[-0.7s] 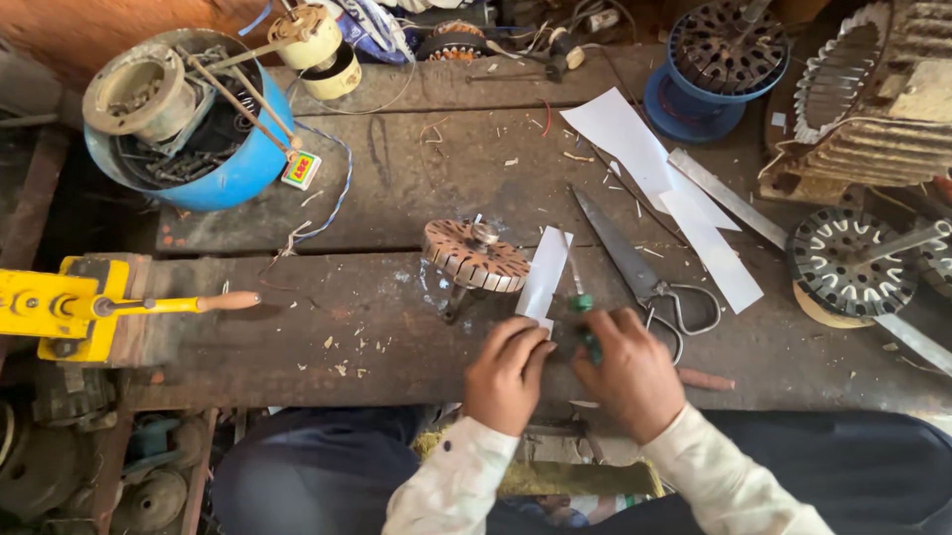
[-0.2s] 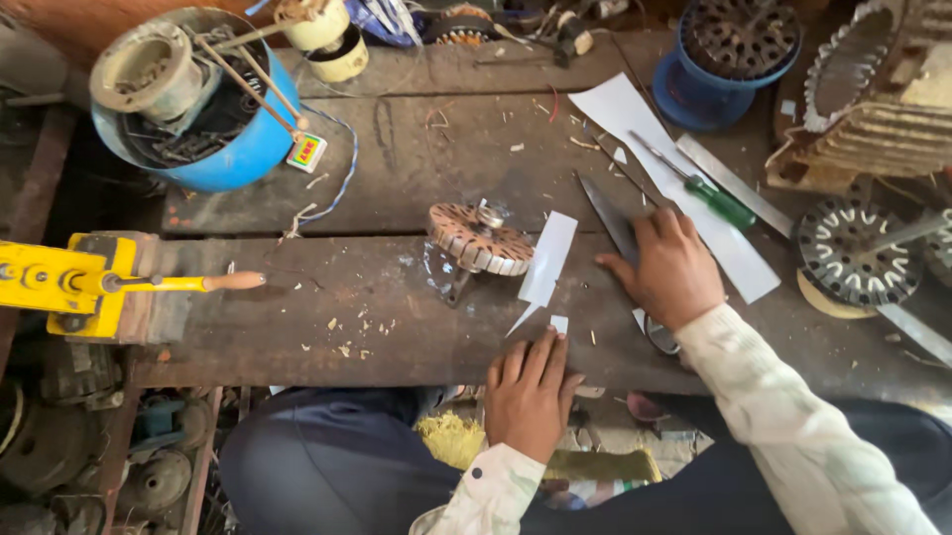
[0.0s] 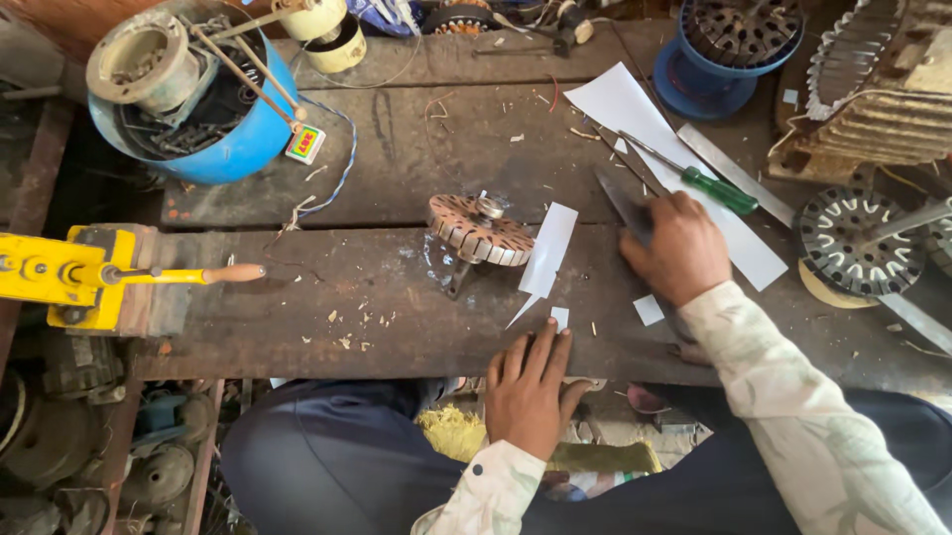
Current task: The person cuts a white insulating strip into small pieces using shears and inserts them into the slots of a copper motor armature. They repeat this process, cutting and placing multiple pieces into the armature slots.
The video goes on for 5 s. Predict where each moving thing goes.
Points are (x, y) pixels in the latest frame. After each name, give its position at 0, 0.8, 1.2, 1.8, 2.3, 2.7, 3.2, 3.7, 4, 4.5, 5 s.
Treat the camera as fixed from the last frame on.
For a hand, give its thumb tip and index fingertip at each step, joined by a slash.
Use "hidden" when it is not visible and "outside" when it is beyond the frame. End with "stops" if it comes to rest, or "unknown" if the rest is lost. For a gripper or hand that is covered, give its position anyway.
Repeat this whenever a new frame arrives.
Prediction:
large metal shears: (649, 256) (791, 307) (726, 320) (712, 360) (709, 359) (714, 363) (718, 360) (719, 362) stops
left hand: (584, 387)/(565, 334) (583, 379)/(575, 321) (582, 378)/(578, 323) (581, 375)/(580, 328) (579, 368)/(579, 326) (574, 341)/(575, 318) (575, 336)/(580, 306) (570, 341)/(581, 309) (572, 340)/(582, 312) (571, 336)/(582, 310) (572, 347)/(583, 314)
right hand: (627, 232)/(652, 210) (763, 323)/(723, 272) (682, 346)/(638, 293) (651, 381)/(627, 326) (644, 372)/(626, 319) (652, 375)/(624, 321) (650, 372)/(623, 322) (652, 377)/(625, 327) (654, 379)/(626, 329) (653, 389)/(621, 337) (651, 391)/(623, 337)

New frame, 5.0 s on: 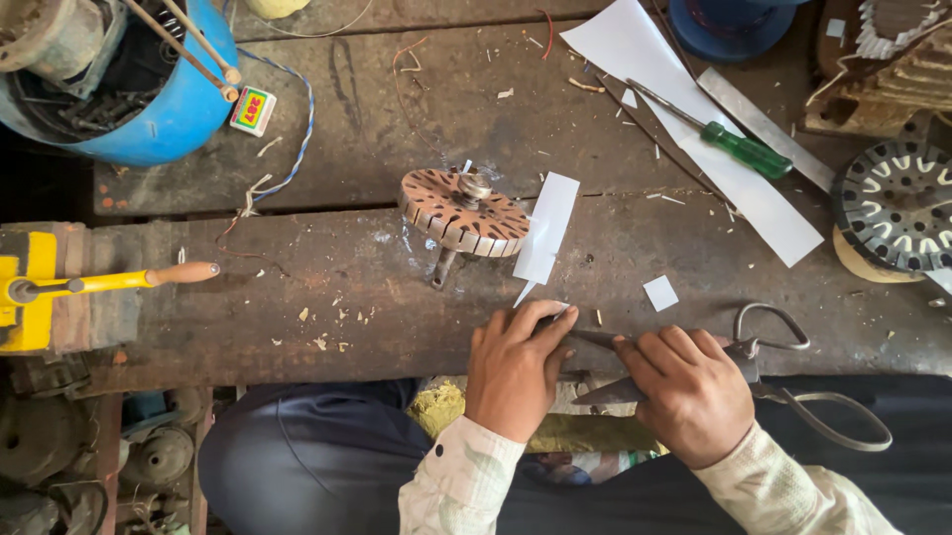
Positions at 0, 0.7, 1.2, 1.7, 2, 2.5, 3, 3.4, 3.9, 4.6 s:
large metal shears: (732, 372) (735, 375) (730, 377) (720, 376) (718, 374) (716, 376) (703, 379) (707, 381) (716, 375) (706, 363)
left hand: (563, 349)/(575, 312) (565, 332)/(574, 302) (546, 321)/(543, 289) (536, 367)/(541, 326) (554, 386)/(550, 339) (564, 396)/(554, 341) (561, 390)/(554, 338) (557, 397)/(553, 336) (564, 397)/(554, 337) (557, 389)/(555, 336)
right hand: (653, 396)/(621, 337) (654, 394)/(618, 345) (654, 384)/(618, 339) (645, 386)/(612, 336) (643, 390)/(610, 337) (630, 396)/(607, 337) (623, 390)/(606, 331) (626, 397)/(607, 337) (640, 384)/(617, 326) (625, 381)/(605, 326)

